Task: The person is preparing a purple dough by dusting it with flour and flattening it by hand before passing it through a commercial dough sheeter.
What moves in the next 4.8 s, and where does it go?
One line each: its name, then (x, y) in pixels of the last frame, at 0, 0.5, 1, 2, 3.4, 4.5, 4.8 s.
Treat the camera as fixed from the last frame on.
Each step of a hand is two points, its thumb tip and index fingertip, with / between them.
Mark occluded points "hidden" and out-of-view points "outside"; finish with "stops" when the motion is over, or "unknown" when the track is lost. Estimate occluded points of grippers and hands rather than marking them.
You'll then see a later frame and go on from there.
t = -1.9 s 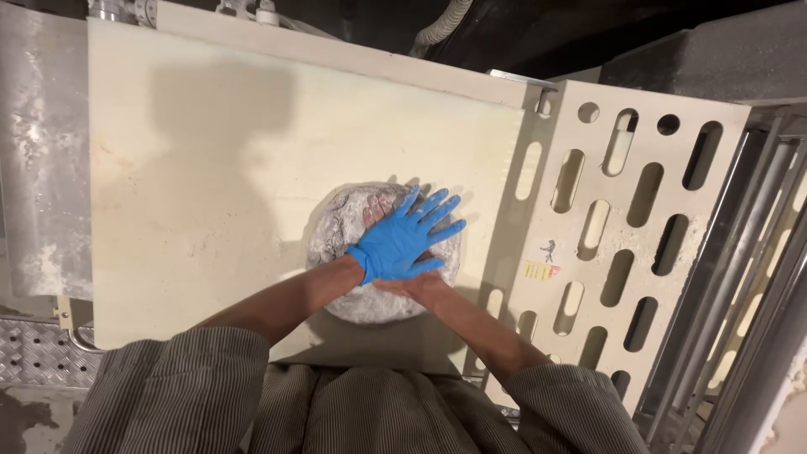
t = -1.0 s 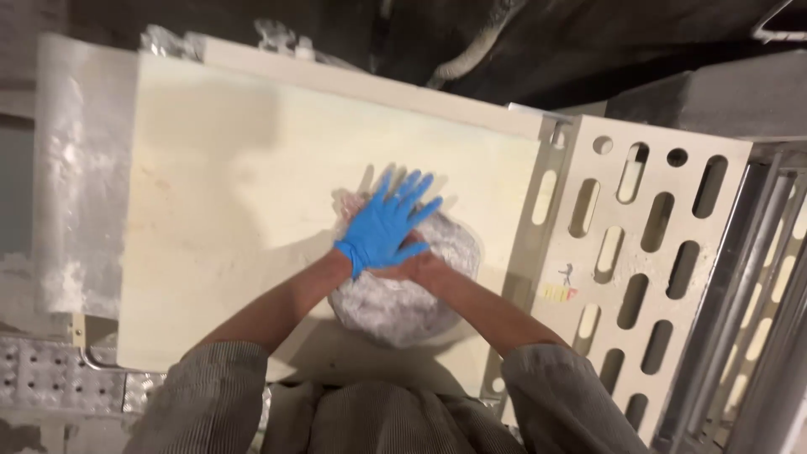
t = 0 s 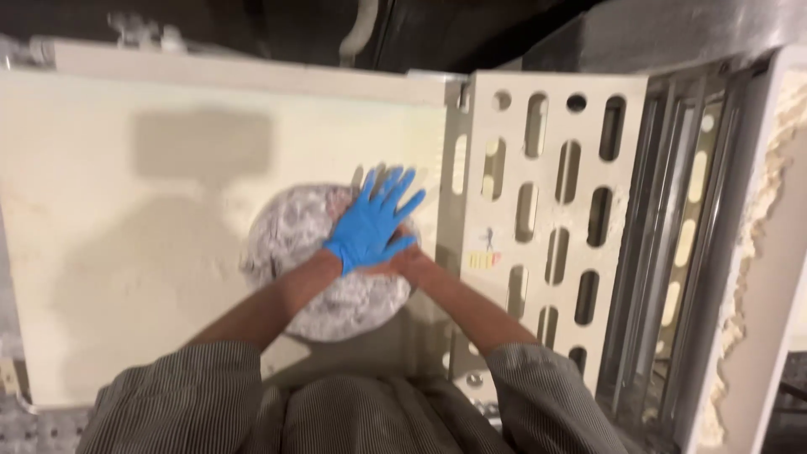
purple dough: (330, 262) (330, 244) (341, 249) (335, 245) (306, 240) (309, 244) (305, 238)
left hand: (415, 238)/(424, 189) (406, 263)/(411, 217) (381, 293)/(382, 243) (306, 230)/(278, 179) (385, 272)/(352, 223) (347, 256)/(311, 221) (83, 299)/(38, 276)
right hand: (437, 233)/(436, 199) (412, 259)/(416, 214) (323, 289)/(326, 254) (281, 257)/(269, 220) (364, 222)/(357, 179) (372, 217)/(398, 181) (489, 184)/(485, 156)

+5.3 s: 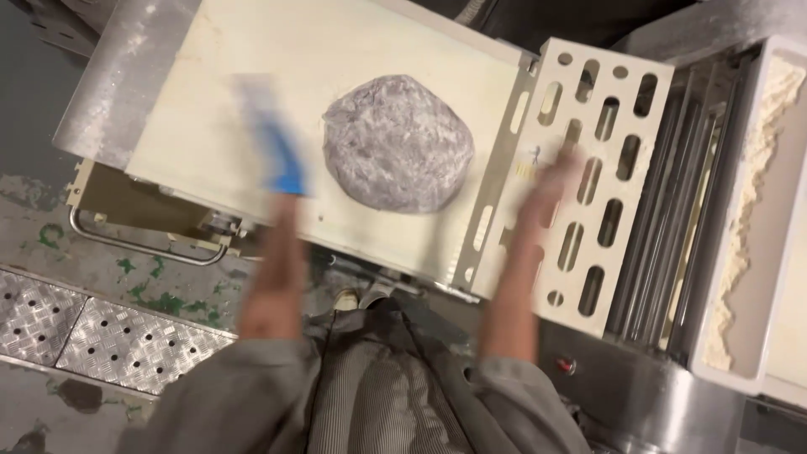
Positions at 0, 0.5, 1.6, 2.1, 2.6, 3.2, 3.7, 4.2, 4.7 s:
thickness lever with large black knob: hidden outside outside (558, 389) (510, 367) (511, 382) (506, 379) (489, 353) (525, 393)
metal direction control bar: hidden (538, 380) (538, 380) (546, 369) (503, 354) (508, 357) (499, 347) (490, 341) (514, 360)
left hand: (252, 114)/(239, 88) (423, 156)/(446, 152) outside (593, 401)/(584, 397) (533, 352)/(540, 322) (531, 349)/(526, 326) (528, 351)/(527, 327) (503, 333)/(506, 330) (528, 360)/(534, 402)
right hand: (547, 162)/(520, 156) (511, 187)/(483, 194) (585, 430)/(581, 424) (586, 398)/(615, 385) (554, 377)/(583, 364) (561, 378)/(575, 361) (560, 373)/(564, 367) (556, 371)/(560, 368) (580, 388)/(583, 385)

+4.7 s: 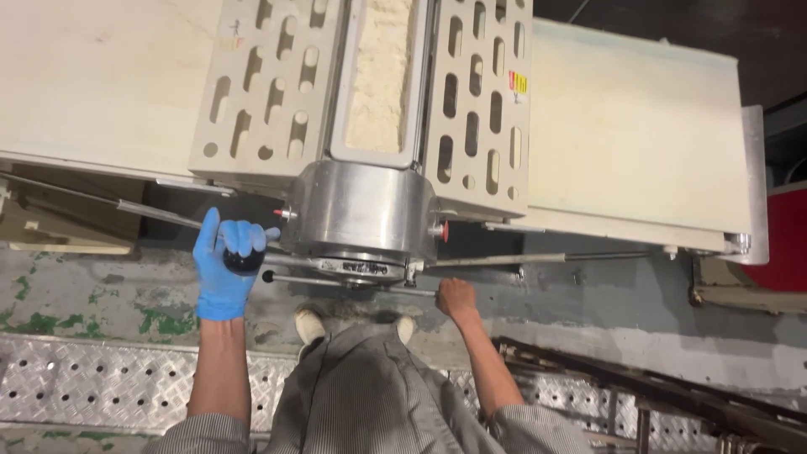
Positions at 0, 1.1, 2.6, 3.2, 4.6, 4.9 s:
thickness lever with large black knob: (245, 257) (284, 266) (284, 271) (281, 267) (373, 289) (374, 284)
metal direction control bar: (359, 285) (353, 291) (363, 293) (361, 290) (345, 295) (347, 294)
left hand: (209, 211)/(227, 251) (257, 210)/(269, 262) (266, 216)/(279, 271) (264, 214)/(278, 268) (380, 241)/(388, 289) (381, 236)/(390, 285)

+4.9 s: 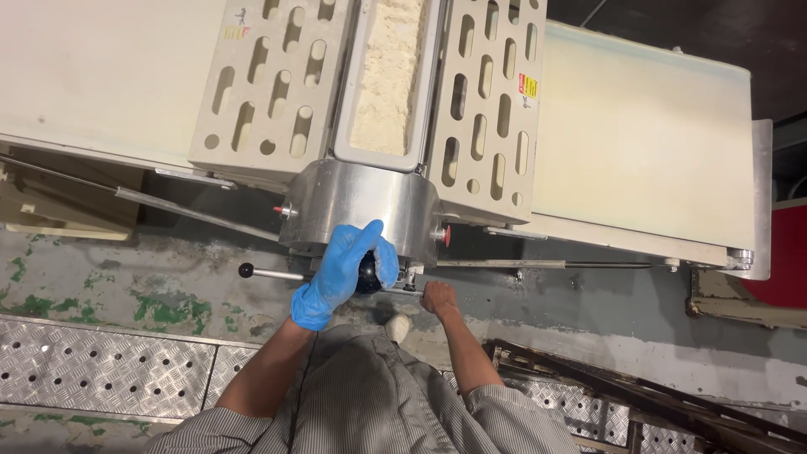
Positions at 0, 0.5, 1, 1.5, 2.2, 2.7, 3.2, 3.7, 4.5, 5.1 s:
thickness lever with large black knob: (367, 274) (366, 269) (364, 266) (360, 263) (424, 269) (418, 268) (416, 268) (420, 269) (419, 273) (412, 286)
metal direction control bar: (340, 282) (359, 284) (357, 282) (355, 282) (342, 273) (340, 276) (349, 281) (354, 280) (353, 283) (371, 282)
left hand: (376, 225)/(383, 275) (376, 221)/(381, 271) (372, 216)/(379, 267) (371, 216)/(380, 263) (443, 232)/(444, 275) (434, 228)/(435, 270) (430, 225)/(434, 267) (435, 227)/(438, 271) (436, 228)/(438, 271) (331, 240)/(344, 231)
right hand: (422, 299)/(430, 291) (432, 298)/(438, 295) (435, 292)/(439, 294) (434, 289)/(438, 293) (424, 285)/(417, 259) (423, 293)/(428, 289) (437, 290)/(442, 292) (441, 292)/(445, 294) (439, 294)/(446, 296) (442, 297)/(444, 281)

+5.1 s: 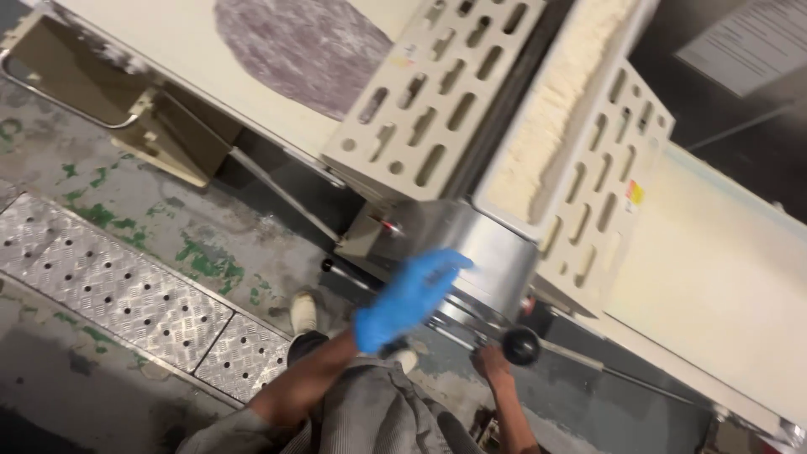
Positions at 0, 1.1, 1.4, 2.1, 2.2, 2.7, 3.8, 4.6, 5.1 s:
purple dough: (309, 44) (304, 58) (293, 53) (288, 16) (285, 7) (285, 5) (293, 13) outside (312, 18)
left hand: (460, 273)/(469, 269) (235, 52)/(208, 33) (249, 40)/(231, 40) (257, 41)/(256, 32) (251, 34)/(248, 17) (258, 37)/(271, 19) (247, 26)/(247, 16) (269, 16)/(267, 10) (306, 52)/(314, 31)
right hand: (471, 353)/(478, 339) (555, 193)/(564, 196) (550, 214)/(557, 211) (345, 100)/(357, 105) (322, 78)/(342, 86) (293, 51)/(320, 56) (347, 83)/(354, 99) (284, 41)/(299, 46) (328, 95)/(343, 104)

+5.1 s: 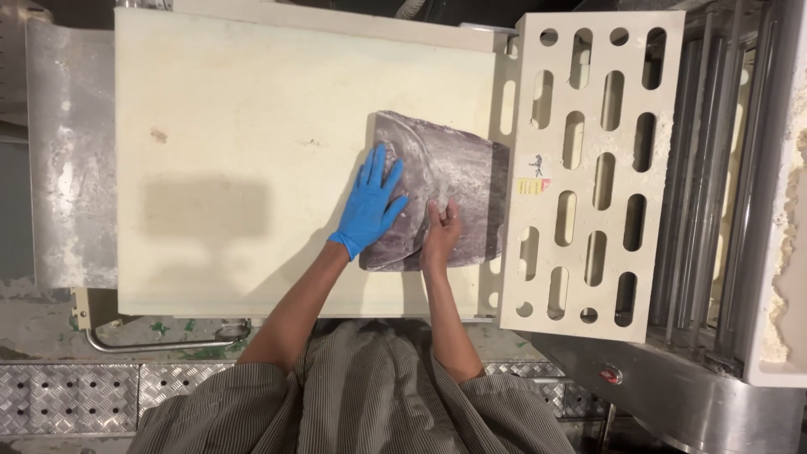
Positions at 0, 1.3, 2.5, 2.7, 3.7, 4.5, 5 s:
purple dough: (431, 192) (432, 188) (423, 186) (416, 185) (418, 182) (408, 164) (374, 164)
slotted beige safety guard: (590, 174) (712, 186) (727, 178) stops
left hand: (403, 193)/(393, 157) (407, 192)/(391, 156) (402, 191)/(376, 157) (378, 183)/(362, 155) (404, 164)/(376, 150) (413, 158)/(389, 142) (398, 207)/(402, 186)
right hand: (432, 204)/(444, 195) outside/(788, 264) (449, 189)/(465, 189) (402, 191)/(417, 183) (408, 188)/(422, 156) (440, 169)/(450, 148) (460, 158)/(440, 155)

